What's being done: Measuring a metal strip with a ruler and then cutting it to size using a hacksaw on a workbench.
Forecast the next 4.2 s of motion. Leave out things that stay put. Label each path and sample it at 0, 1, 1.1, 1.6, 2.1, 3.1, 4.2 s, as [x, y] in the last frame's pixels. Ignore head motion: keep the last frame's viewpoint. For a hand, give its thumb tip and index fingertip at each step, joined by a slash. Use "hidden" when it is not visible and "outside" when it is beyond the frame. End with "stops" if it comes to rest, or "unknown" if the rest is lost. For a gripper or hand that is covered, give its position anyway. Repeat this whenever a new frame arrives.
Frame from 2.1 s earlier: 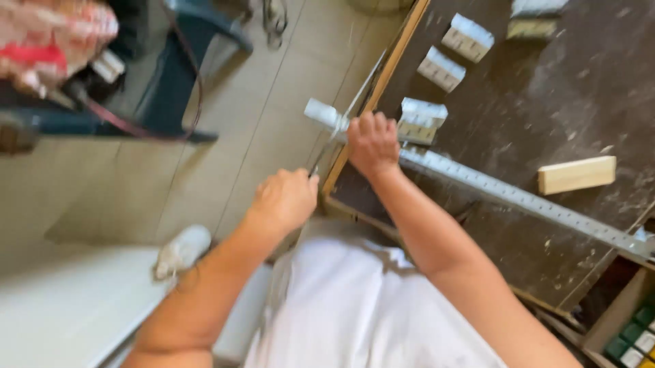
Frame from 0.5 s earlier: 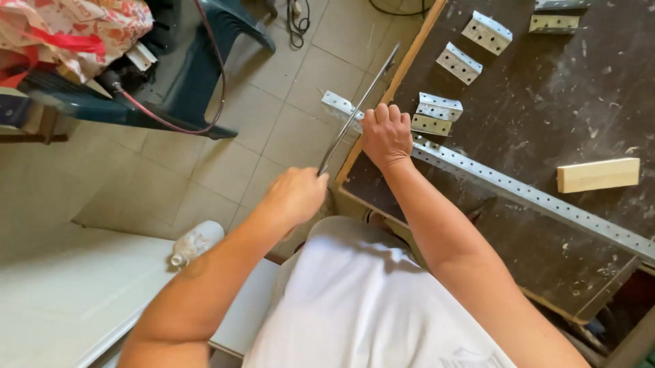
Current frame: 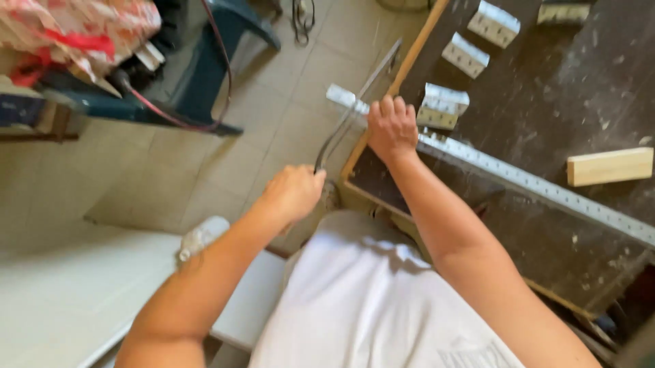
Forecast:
hacksaw with wooden handle: [350, 112] [369, 82] [368, 86] [371, 80] [367, 91] [362, 99] [371, 87]
left hand: [322, 178]/[310, 184] [349, 140]/[340, 154] [354, 132]/[344, 146] [350, 128]/[337, 148] [345, 150]/[333, 169] [338, 155]/[325, 173] [348, 132]/[334, 147]

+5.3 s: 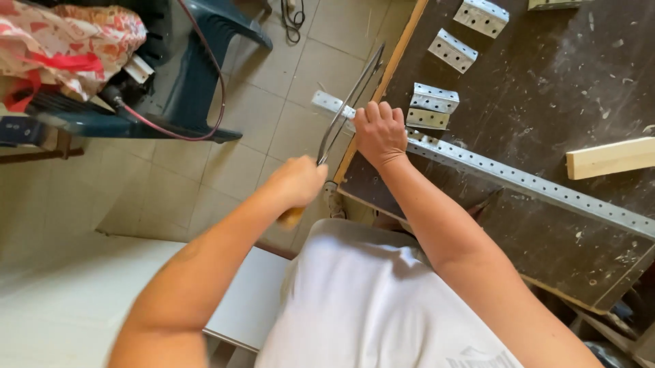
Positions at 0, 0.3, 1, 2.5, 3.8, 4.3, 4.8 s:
hacksaw with wooden handle: [345, 105] [344, 106] [362, 84] [350, 117] [333, 125] [348, 115] [348, 114]
left hand: [323, 161]/[314, 174] [318, 168]/[308, 180] [340, 141]/[326, 155] [310, 198]/[294, 205] [309, 196]/[294, 199] [325, 177]/[312, 182] [330, 177]/[315, 184]
right hand: [359, 118]/[365, 117] [363, 117]/[365, 118] [364, 121]/[363, 124] [362, 122]/[359, 121] [362, 127]/[360, 125] [358, 125]/[356, 119] [358, 131]/[356, 129]

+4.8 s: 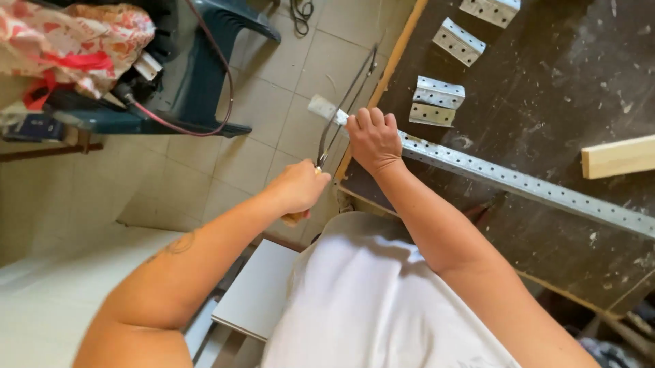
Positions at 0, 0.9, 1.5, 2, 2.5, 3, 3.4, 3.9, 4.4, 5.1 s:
hacksaw with wooden handle: [344, 108] [344, 107] [343, 40] [585, 129] [580, 114] stops
long perforated metal angle strip: [486, 171] [482, 173] [500, 176] [503, 180] [480, 179] [446, 167] [457, 176] [445, 176] [436, 172] [423, 173]
short perforated metal angle piece: hidden hidden hidden hidden hidden [323, 115] [340, 137] [341, 106] [328, 128] [355, 105]
left hand: [325, 173]/[311, 180] [324, 170]/[311, 174] [331, 130]/[316, 132] [463, 134]/[472, 126] [422, 121]/[415, 105] [329, 124]/[320, 120] [346, 157]/[342, 160] [332, 100]/[333, 102] [333, 139]/[328, 150] [345, 92]/[350, 96]
right hand: [358, 126]/[355, 124] [358, 127]/[356, 124] [354, 125]/[353, 125] [350, 125]/[353, 128] [348, 122]/[356, 128] stops

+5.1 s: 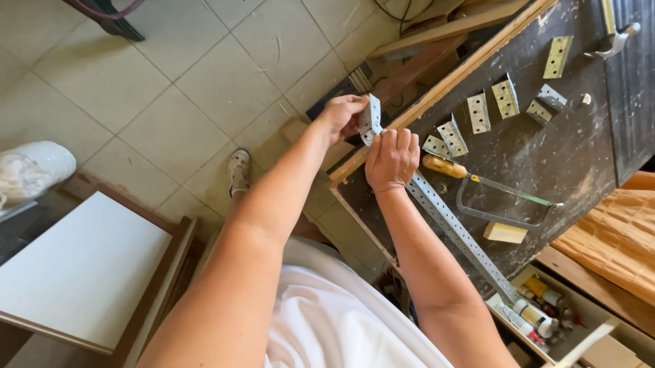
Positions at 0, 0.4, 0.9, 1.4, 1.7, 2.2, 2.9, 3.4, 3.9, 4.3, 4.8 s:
short perforated metal angle piece: [369, 116] [355, 127] [355, 110] [363, 140] [356, 123] [354, 121] [364, 119] [360, 135] [355, 116] [357, 132] [354, 118]
left hand: [368, 98]/[367, 103] [357, 140]/[343, 146] [348, 107]/[349, 113] [358, 154]/[351, 161] [357, 131]/[346, 139] [356, 129]/[344, 140] [359, 98]/[359, 107] [366, 144]/[354, 144] [358, 115]/[348, 119] [367, 140]/[352, 146] [360, 119]/[350, 126]

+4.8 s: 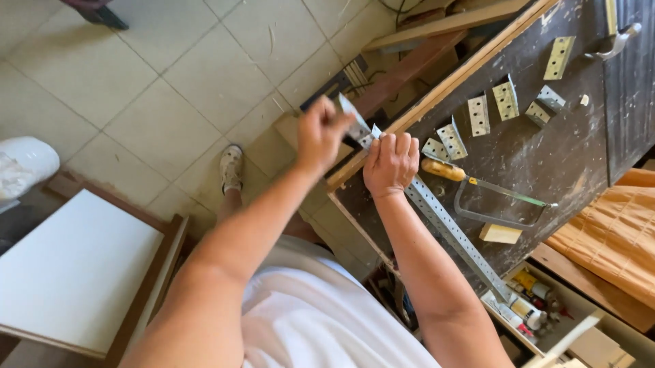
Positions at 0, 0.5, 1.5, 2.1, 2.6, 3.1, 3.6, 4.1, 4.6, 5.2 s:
long perforated metal angle strip: [441, 218] [440, 217] [444, 215] [442, 217] [442, 218] [443, 212] [441, 219] [443, 216] [449, 214] [480, 250]
short perforated metal angle piece: [353, 117] [358, 116] [369, 150] [351, 118] [352, 119] [351, 114] [348, 119] [347, 119] [296, 93] [379, 139]
left hand: [359, 118]/[348, 125] [356, 95]/[347, 104] [362, 153]/[368, 157] [365, 139]/[360, 132] [360, 126]/[355, 137] [363, 120]/[359, 119] [363, 119]/[360, 119] [364, 124]/[356, 131] [299, 100]/[297, 111] [399, 155]/[390, 157]
right hand: [376, 140]/[383, 145] [378, 138]/[384, 145] [377, 139]/[383, 144] [378, 140]/[384, 144] [379, 140]/[384, 143] [378, 139]/[384, 143] [378, 138]/[384, 143] [378, 140]/[384, 146] [380, 140]/[385, 146] [377, 168]/[393, 149]

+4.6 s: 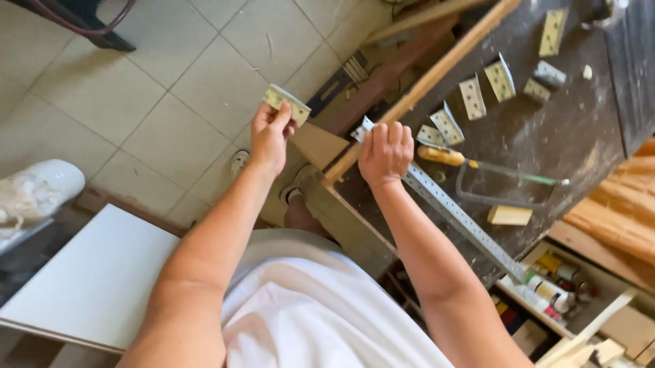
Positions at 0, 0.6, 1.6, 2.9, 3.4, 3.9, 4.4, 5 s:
hacksaw with wooden handle: [497, 179] [497, 179] [497, 179] [497, 179] [497, 179] [502, 183] [566, 202] [439, 122]
long perforated metal angle strip: [443, 204] [484, 239] [466, 237] [444, 213] [456, 222] [466, 226] [460, 232] [457, 232]
short perforated metal angle piece: [287, 104] [360, 135] [467, 128] stops
left hand: [288, 110]/[287, 120] [387, 152]/[378, 154] [341, 155]/[337, 139] [387, 155]/[394, 149] [439, 196]/[446, 191] [450, 160]/[458, 160] [521, 169]/[535, 170] [340, 197]/[335, 181]
right hand: [367, 139]/[374, 145] [369, 167]/[381, 147] [368, 177]/[377, 150] [457, 244]/[476, 233] [456, 237]/[477, 224] [460, 234]/[481, 221] [466, 229]/[465, 220] [413, 194]/[424, 182]

